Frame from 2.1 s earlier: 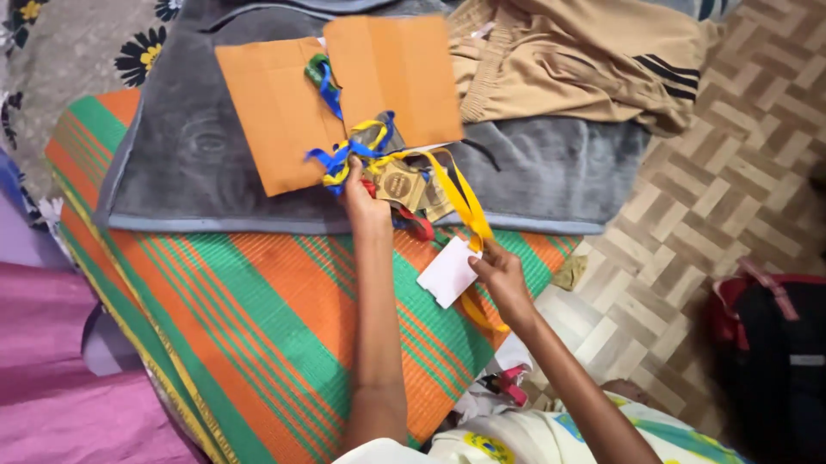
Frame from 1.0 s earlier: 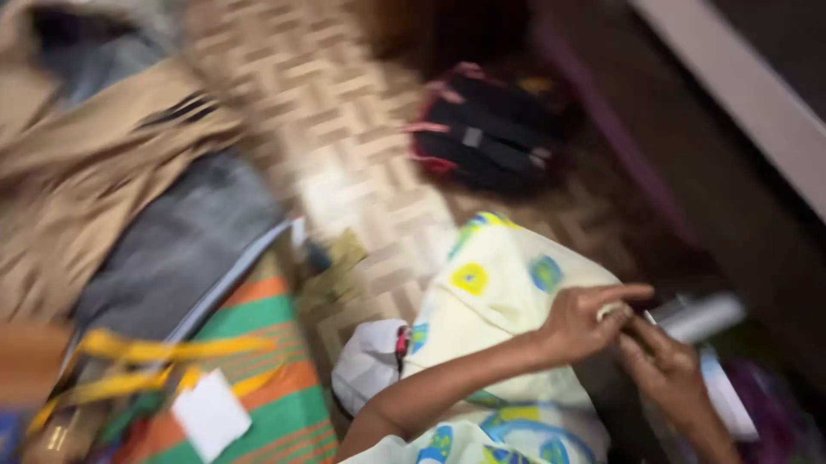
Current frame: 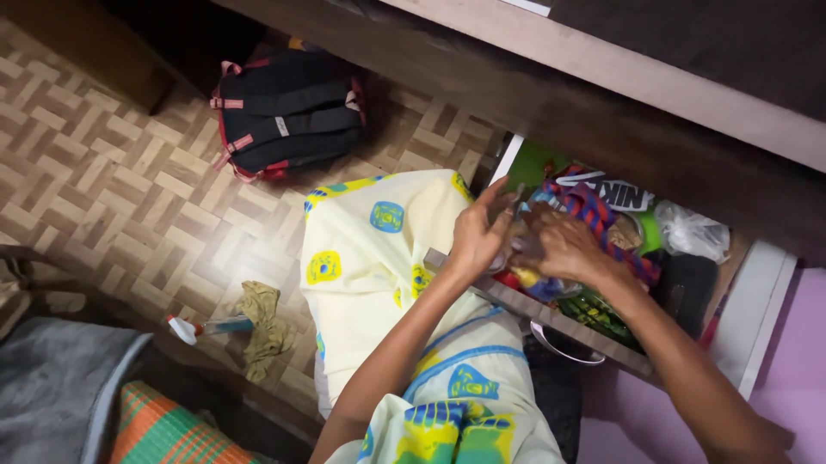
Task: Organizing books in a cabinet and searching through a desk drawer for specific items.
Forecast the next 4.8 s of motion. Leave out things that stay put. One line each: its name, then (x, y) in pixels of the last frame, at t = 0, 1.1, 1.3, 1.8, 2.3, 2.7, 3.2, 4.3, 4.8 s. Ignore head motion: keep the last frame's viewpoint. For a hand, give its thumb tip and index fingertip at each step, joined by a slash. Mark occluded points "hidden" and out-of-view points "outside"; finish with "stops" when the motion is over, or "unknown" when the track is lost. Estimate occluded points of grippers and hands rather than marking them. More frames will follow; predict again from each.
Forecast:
clear plastic bag with yellow and blue contents: (532, 268) (575, 226) (554, 222) (492, 191) (487, 194) (494, 211) (537, 233) (509, 212) (509, 212)
white and blue medicine box: hidden hidden hidden (548, 224) (559, 221) (582, 219) (612, 221) (541, 233) (556, 272)
left hand: (508, 213)/(504, 176) (546, 277)/(513, 179) (547, 274)/(508, 177) (462, 204)/(457, 186) (452, 207)/(446, 194) (443, 207)/(444, 190) (483, 214)/(483, 190) (553, 270)/(532, 204) (540, 287)/(550, 265)
right hand: (517, 262)/(535, 220) (596, 206)/(584, 209) (569, 224)/(563, 205) (558, 217)/(569, 209) (561, 233)/(570, 210) (589, 229)/(575, 207) (626, 233)/(614, 200) (568, 248)/(573, 197) (582, 231)/(581, 207)

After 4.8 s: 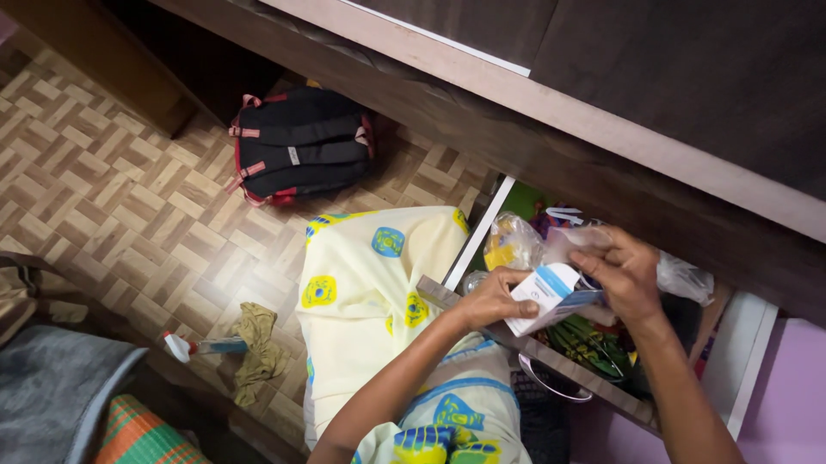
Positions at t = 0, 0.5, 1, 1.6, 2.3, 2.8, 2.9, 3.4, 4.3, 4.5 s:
white and blue medicine box: (552, 296) (547, 262) (529, 267) (531, 260) (535, 255) (535, 260) (534, 259) (543, 262) (555, 266) (556, 267)
dark medicine bottle: hidden (578, 269) (555, 269) (530, 270) (532, 272) (531, 273) (531, 274) (536, 273) (595, 283) (593, 284)
left hand: (537, 310)/(548, 290) (554, 292)/(505, 210) (532, 266)/(524, 222) (501, 245)/(512, 227) (507, 246)/(512, 226) (506, 245)/(510, 225) (506, 246)/(510, 225) (521, 253)/(526, 232) (532, 257)/(536, 232) (533, 258)/(536, 233)
right hand: (577, 257)/(577, 234) (584, 247)/(596, 249) (553, 264)/(558, 261) (552, 244)/(568, 252) (536, 263)/(560, 247) (551, 279)/(560, 262) (544, 281)/(553, 263) (551, 285)/(551, 275) (645, 296)/(640, 268) (644, 294)/(638, 268)

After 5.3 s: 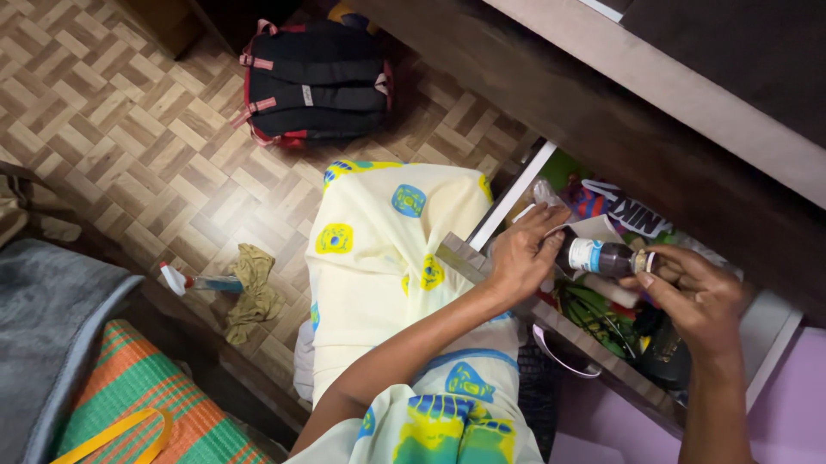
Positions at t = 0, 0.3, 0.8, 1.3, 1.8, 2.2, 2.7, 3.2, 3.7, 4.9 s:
white and blue medicine box: (581, 241) (580, 243) (574, 247) (582, 245) (575, 248) (573, 254) (571, 255) (566, 256) (570, 255) (570, 249)
dark medicine bottle: (604, 258) (599, 261) (590, 257) (575, 255) (569, 258) (564, 260) (568, 257) (568, 260) (567, 262) hidden
left hand: (559, 235)/(564, 212) (558, 235)/(564, 212) (557, 235)/(563, 211) (555, 228)/(561, 210) (555, 227)/(562, 209) (551, 230)/(559, 212) (551, 227)/(559, 209) (551, 230)/(558, 207) (550, 245)/(554, 225) (557, 256)/(570, 212)
right hand: (644, 275)/(646, 249) (628, 275)/(634, 251) (603, 278)/(612, 244) (613, 266)/(622, 250) (576, 265)/(590, 252) (585, 267)/(581, 257) (583, 273)/(596, 245) (593, 262)/(596, 244) (622, 249)/(601, 258) (582, 262)/(593, 247)

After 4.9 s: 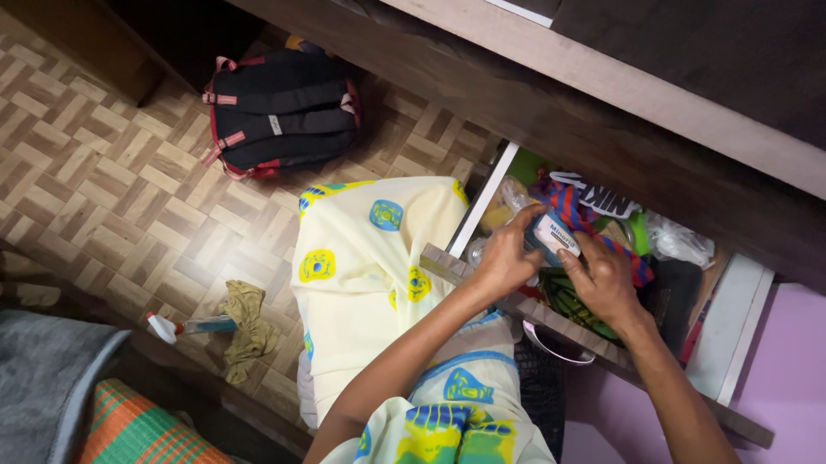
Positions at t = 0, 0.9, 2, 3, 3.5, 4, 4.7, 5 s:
clear plastic bag with yellow and blue contents: (508, 204) (508, 204) (508, 204) (508, 204) (508, 204) (508, 204) (535, 240) (539, 227)
white and blue medicine box: (552, 238) (551, 238) (543, 244) outside outside outside hidden hidden
left hand: (537, 250)/(542, 205) (542, 244)/(541, 207) (531, 246)/(542, 210) (552, 243)/(554, 185) (572, 215)/(582, 160) (541, 248)/(547, 212) (517, 210)/(516, 181) (520, 201)/(512, 169)
right hand: (561, 253)/(570, 236) (560, 253)/(569, 239) (541, 271)/(565, 243) outside unknown

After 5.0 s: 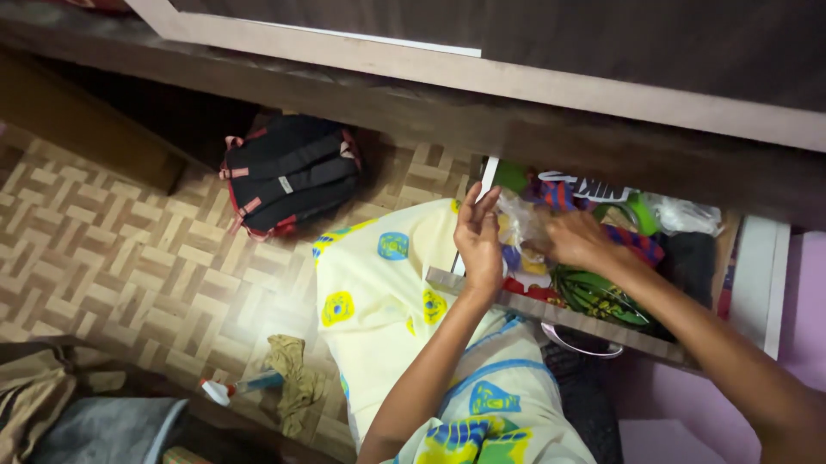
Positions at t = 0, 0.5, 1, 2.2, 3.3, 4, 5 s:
clear plastic bag with yellow and blue contents: (523, 235) (535, 216) (545, 218) (525, 218) (503, 204) hidden hidden
left hand: (492, 215)/(479, 187) (501, 223)/(485, 191) (525, 226)/(497, 191) (488, 210)/(488, 196) (503, 255)/(505, 237) (523, 242)/(512, 216) (469, 214)/(469, 198)
right hand: (527, 241)/(541, 209) (563, 215)/(558, 207) (581, 210)/(565, 204) (553, 209)/(548, 213) (550, 249)/(556, 205) unknown

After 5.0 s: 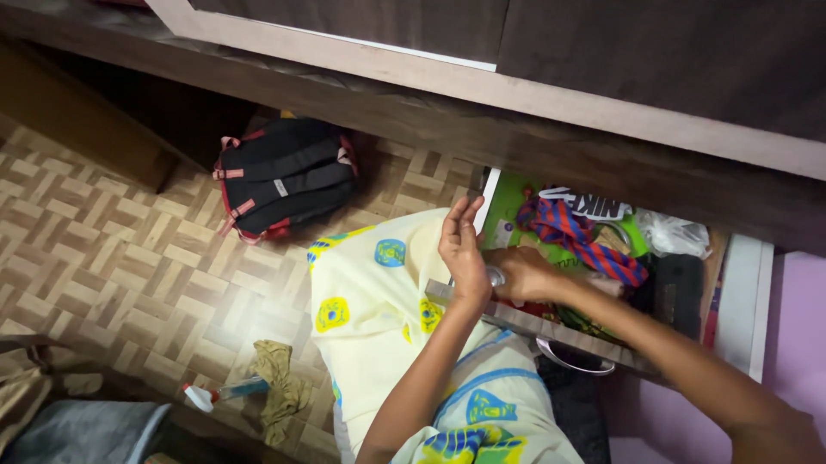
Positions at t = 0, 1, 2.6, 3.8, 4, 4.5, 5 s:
small clear jar with label: (494, 276) (531, 231) hidden hidden hidden hidden hidden
red and blue striped cloth: (578, 241) (578, 241) (578, 241) (558, 215) (552, 207) (550, 220) (492, 207)
left hand: (464, 217)/(464, 200) (544, 261)/(509, 201) (534, 258)/(532, 202) (536, 243)/(517, 191) (525, 226)/(501, 184) (534, 237)/(515, 187) (487, 201)/(493, 196)
right hand: (493, 296)/(490, 272) (559, 214)/(550, 200) unknown

